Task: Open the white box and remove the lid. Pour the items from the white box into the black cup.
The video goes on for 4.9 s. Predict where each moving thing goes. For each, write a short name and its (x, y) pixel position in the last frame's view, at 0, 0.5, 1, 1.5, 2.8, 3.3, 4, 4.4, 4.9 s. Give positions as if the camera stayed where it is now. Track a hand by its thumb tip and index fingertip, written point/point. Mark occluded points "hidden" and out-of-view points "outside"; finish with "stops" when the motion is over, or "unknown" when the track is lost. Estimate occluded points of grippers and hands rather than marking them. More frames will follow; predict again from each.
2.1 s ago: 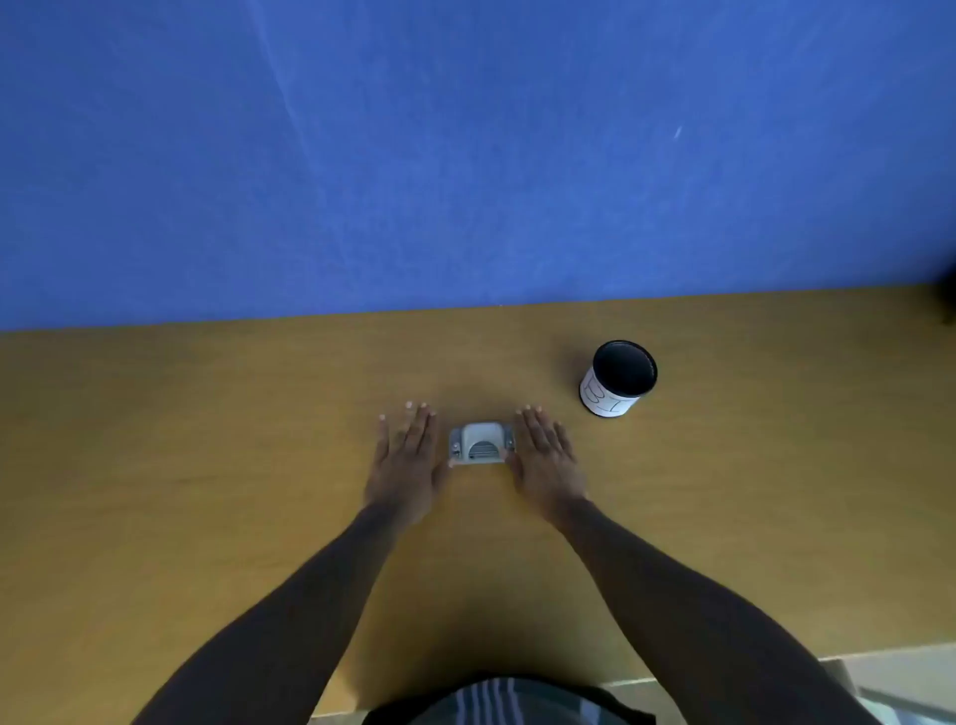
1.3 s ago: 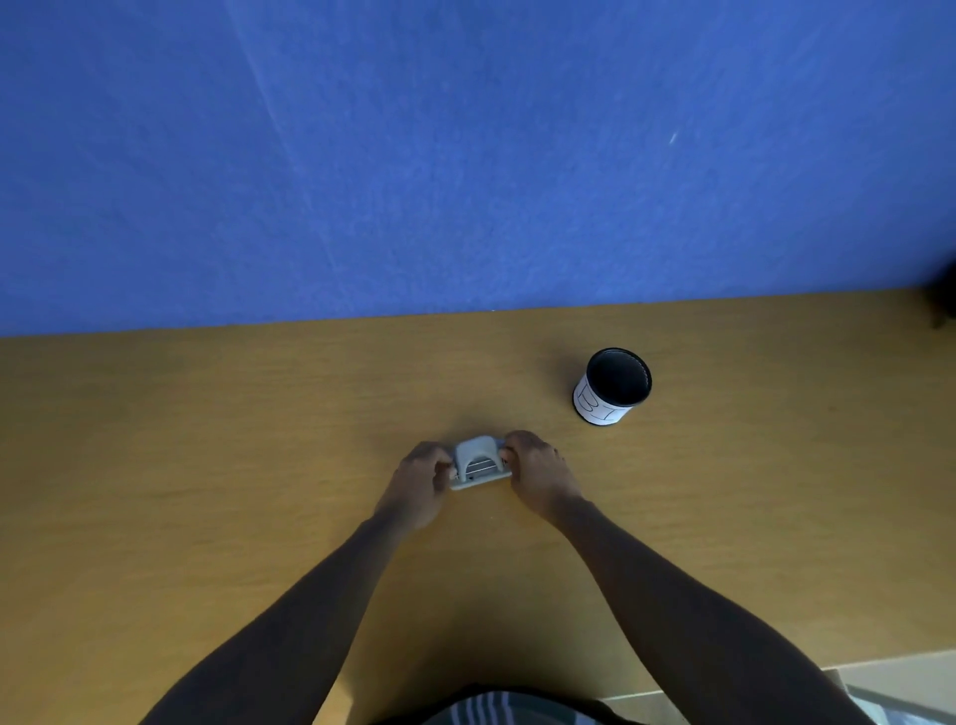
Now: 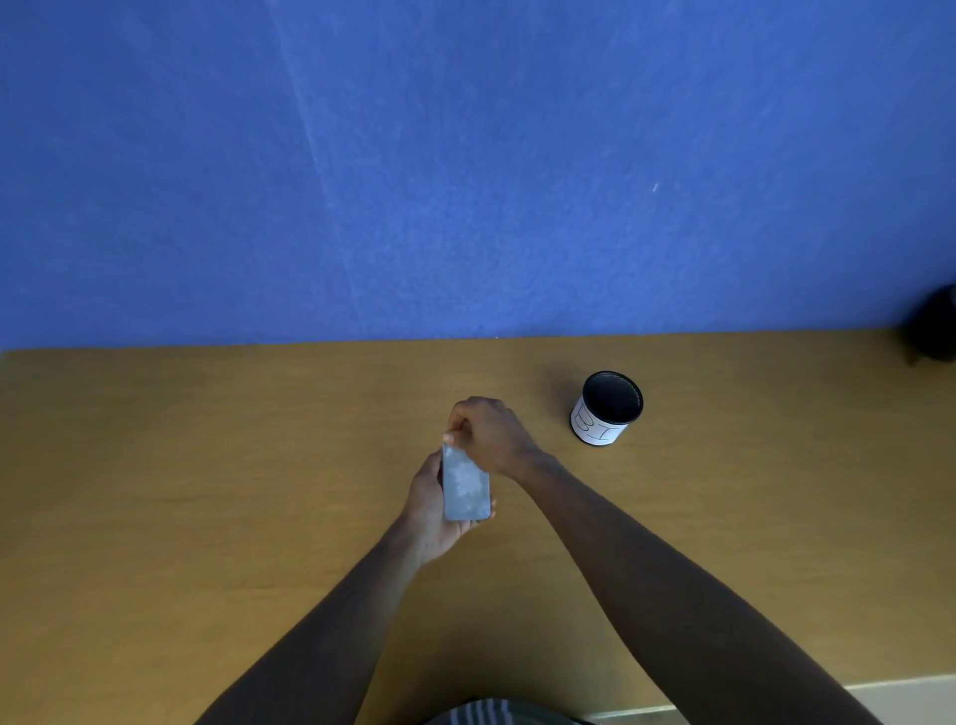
white box-shaped hole punch: (465, 483) (465, 483) (465, 483) (465, 478) (441, 456) (433, 459) (435, 465) (426, 453) (401, 417)
translucent plastic lid: (466, 483) (464, 484) (462, 484) (461, 478) (540, 453) (537, 468) stops
black cup with white label: (606, 408) (606, 408) (606, 408) (606, 408) (606, 408) (606, 408) (607, 404) (562, 410) (472, 456)
pile of white paper bits: hidden hidden hidden hidden (443, 458) (434, 459) (436, 465) (429, 452) (404, 417)
left hand: (451, 451)/(481, 464) (451, 451)/(481, 462) (450, 450)/(484, 464) (452, 444)/(484, 455) (427, 437)/(461, 442) (419, 439)/(452, 442) (420, 446)/(448, 442) (409, 435)/(438, 435) (377, 402)/(409, 402)
right hand: (447, 433)/(452, 433) (450, 432)/(453, 433) (450, 430)/(450, 433) (455, 424)/(455, 428) (546, 490)/(553, 487) (534, 518)/(543, 510) (574, 419)/(629, 400) (533, 429)/(581, 397) (452, 491)/(488, 436)

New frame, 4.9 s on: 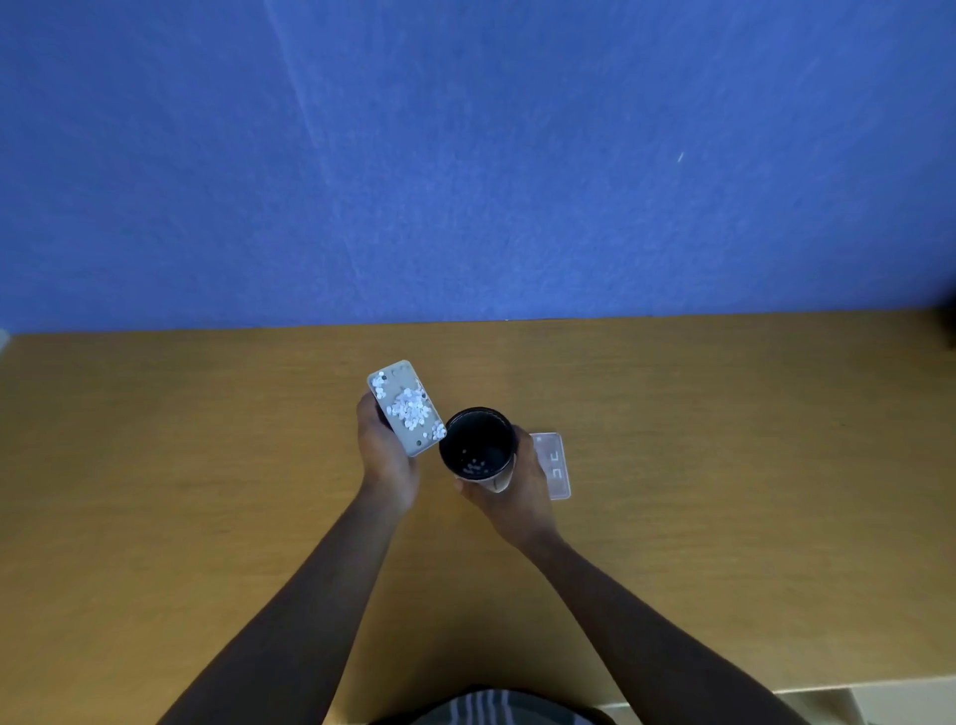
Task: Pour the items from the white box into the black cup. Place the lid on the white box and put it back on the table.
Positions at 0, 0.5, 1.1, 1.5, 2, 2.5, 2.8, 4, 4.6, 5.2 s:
white box-shaped hole punch: (406, 408) (430, 405) (468, 401) (487, 416) (495, 420) (439, 393) (434, 407) (434, 434) (442, 450) (446, 461)
translucent plastic lid: (551, 465) (551, 465) (551, 465) (551, 465) (551, 465) (551, 465) (551, 465) (551, 465) (549, 458) (451, 446)
black cup with white label: (480, 448) (466, 444) (477, 448) (480, 454) (485, 459) (503, 444) (568, 420) (618, 406) stops
pile of white paper bits: (409, 408) (439, 430) hidden hidden hidden (498, 447) (560, 422) (612, 406) stops
left hand: (381, 393)/(414, 393) (404, 375)/(437, 374) (460, 392)/(465, 376) (488, 415)/(481, 391) (491, 417)/(488, 394) (408, 366)/(450, 362) (413, 388)/(450, 382) (414, 417)/(453, 414) (420, 432)/(455, 432) (427, 432)/(464, 441)
right hand: (459, 483)/(497, 427) (439, 479)/(483, 418) (441, 478)/(487, 416) (441, 478)/(486, 420) (444, 480)/(485, 424) (478, 475)/(520, 421) (537, 443)/(589, 403) (571, 455)/(632, 442) (548, 484)/(559, 465) (479, 478)/(470, 440)

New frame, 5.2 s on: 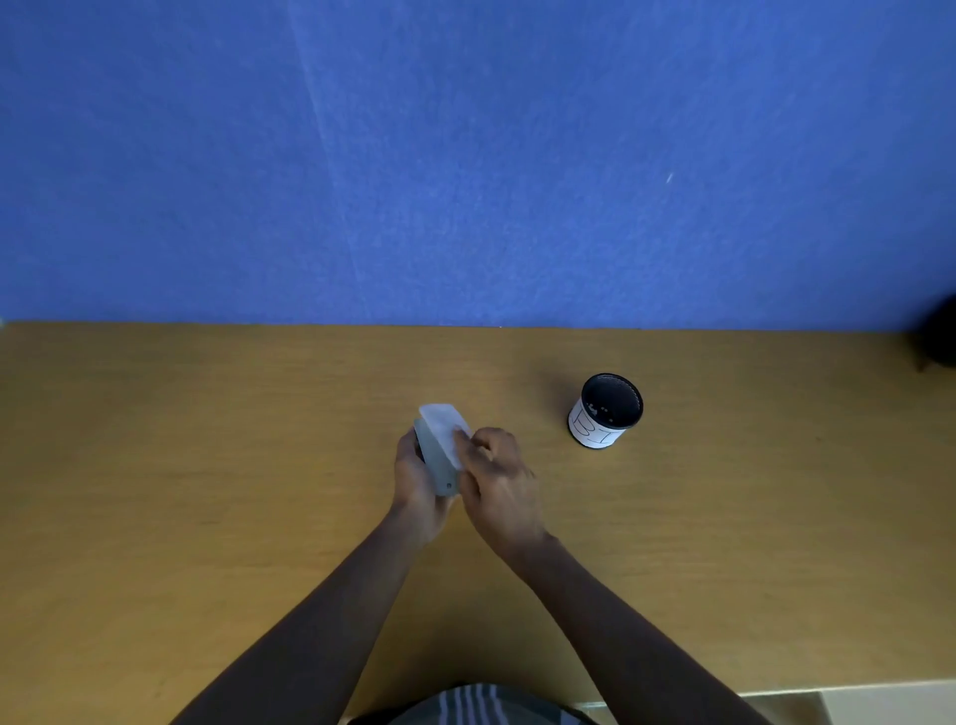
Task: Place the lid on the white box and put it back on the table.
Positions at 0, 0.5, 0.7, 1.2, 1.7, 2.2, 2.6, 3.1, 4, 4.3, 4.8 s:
white box-shaped hole punch: (438, 457) (438, 451) (440, 449) (451, 448) (462, 432) (471, 442) (478, 485) (483, 458) (473, 451) (472, 442) (479, 431)
left hand: (420, 428)/(456, 438) (411, 420)/(461, 434) (411, 410)/(471, 438) (432, 412)/(476, 438) (414, 409)/(459, 430) (435, 436)/(449, 429) (459, 445)/(471, 443) (455, 459)/(464, 464) (456, 437)/(449, 434) (457, 433)/(453, 430) (461, 419)/(458, 418)
right hand: (470, 474)/(462, 436) (449, 487)/(441, 447) (440, 490)/(431, 445) (461, 484)/(442, 452) (493, 434)/(479, 415) (503, 445)/(484, 437) (489, 448)/(472, 442) (508, 453)/(498, 438) (484, 441)/(496, 439) (483, 434)/(496, 437) (490, 423)/(497, 429)

